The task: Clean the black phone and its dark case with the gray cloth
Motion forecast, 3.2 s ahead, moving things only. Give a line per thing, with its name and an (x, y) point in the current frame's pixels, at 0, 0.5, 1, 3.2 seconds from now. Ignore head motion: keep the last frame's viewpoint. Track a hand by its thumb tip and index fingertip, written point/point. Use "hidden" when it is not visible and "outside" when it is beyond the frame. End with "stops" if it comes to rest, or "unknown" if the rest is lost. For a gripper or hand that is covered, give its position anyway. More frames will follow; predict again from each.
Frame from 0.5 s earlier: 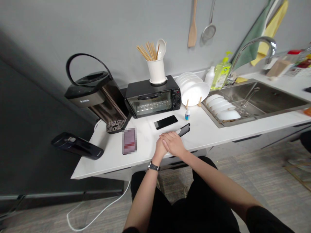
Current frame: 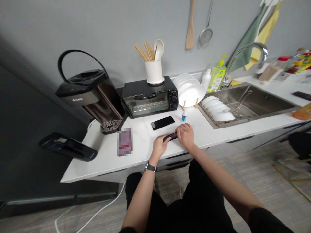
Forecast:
dark phone case: (171, 137) (171, 136) hidden (160, 133)
right hand: (177, 129)/(175, 133) (176, 132)/(173, 131) (160, 142)/(156, 136) unknown

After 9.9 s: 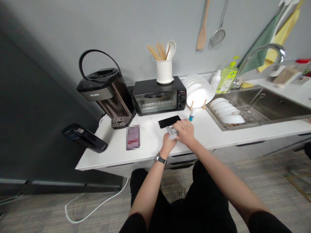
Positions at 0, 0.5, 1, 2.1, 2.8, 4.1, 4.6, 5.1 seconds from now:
black phone: (169, 121) (169, 121) (169, 121) (169, 121) (169, 121) (179, 118) (172, 113) (174, 131)
dark phone case: hidden hidden hidden (178, 135) hidden (184, 130) stops
gray cloth: (172, 132) (168, 133) (170, 131) (175, 129) hidden (194, 127) (194, 127) hidden
left hand: (176, 135)/(177, 135) (174, 134)/(176, 133) (175, 134)/(177, 135) (176, 132)/(177, 134) (175, 135)/(176, 136) (170, 126)/(170, 120) (162, 121)/(163, 117) (169, 133)/(169, 131)
right hand: (172, 128)/(172, 128) (168, 129)/(166, 128) (176, 129)/(178, 127) (176, 127)/(177, 124) (167, 131)/(165, 130) (195, 126)/(193, 121) (199, 121)/(193, 122) unknown

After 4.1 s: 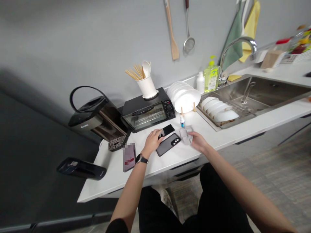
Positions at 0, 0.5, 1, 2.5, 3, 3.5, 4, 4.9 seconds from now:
black phone: (166, 131) (159, 127) (161, 147) (156, 152) (160, 143) (157, 153) (161, 144) (160, 144)
gray cloth: (186, 135) (187, 135) hidden (175, 138) (166, 150) (164, 145) (167, 149) (167, 148)
left hand: (164, 138)/(163, 131) (155, 135)/(156, 130) (162, 146)/(164, 143) (167, 157)/(156, 141) (164, 158)/(156, 142) stops

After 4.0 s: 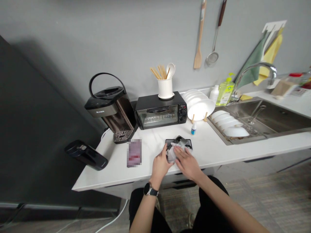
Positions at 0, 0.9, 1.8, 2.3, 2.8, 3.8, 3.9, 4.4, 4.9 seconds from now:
gray cloth: (175, 152) (176, 151) (173, 155) (178, 143) (172, 153) (179, 147) (180, 146) (171, 147) (179, 145)
right hand: (176, 160)/(173, 149) (179, 160)/(174, 150) (172, 162)/(167, 153) (178, 146)/(177, 138) (174, 161)/(170, 151) (179, 156)/(176, 147) (181, 150)/(180, 142) (167, 158)/(165, 148) (180, 146)/(179, 139)

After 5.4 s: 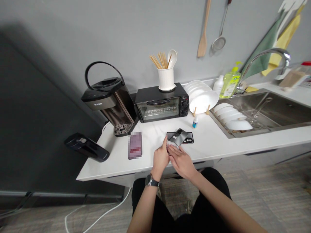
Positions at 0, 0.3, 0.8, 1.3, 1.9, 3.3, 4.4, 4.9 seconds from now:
black phone: (177, 138) (174, 142) (179, 137) (175, 142) (179, 138) (173, 144) (180, 137) (175, 143)
gray cloth: (172, 147) (182, 138) (171, 138) (183, 136) (172, 146) (180, 135) (174, 139) (184, 138)
left hand: (168, 152)/(166, 137) (174, 152)/(167, 136) (166, 150)/(166, 137) (174, 152)/(168, 137) (166, 152)/(167, 138) (174, 152)/(168, 137) (168, 152)/(168, 138) (175, 153)/(169, 138)
right hand: (171, 155)/(167, 146) (183, 140)/(181, 133) (168, 150)/(166, 141) (182, 140)/(181, 133) (170, 156)/(166, 147) (178, 137)/(178, 130) (169, 148)/(167, 140) (185, 144)/(181, 136)

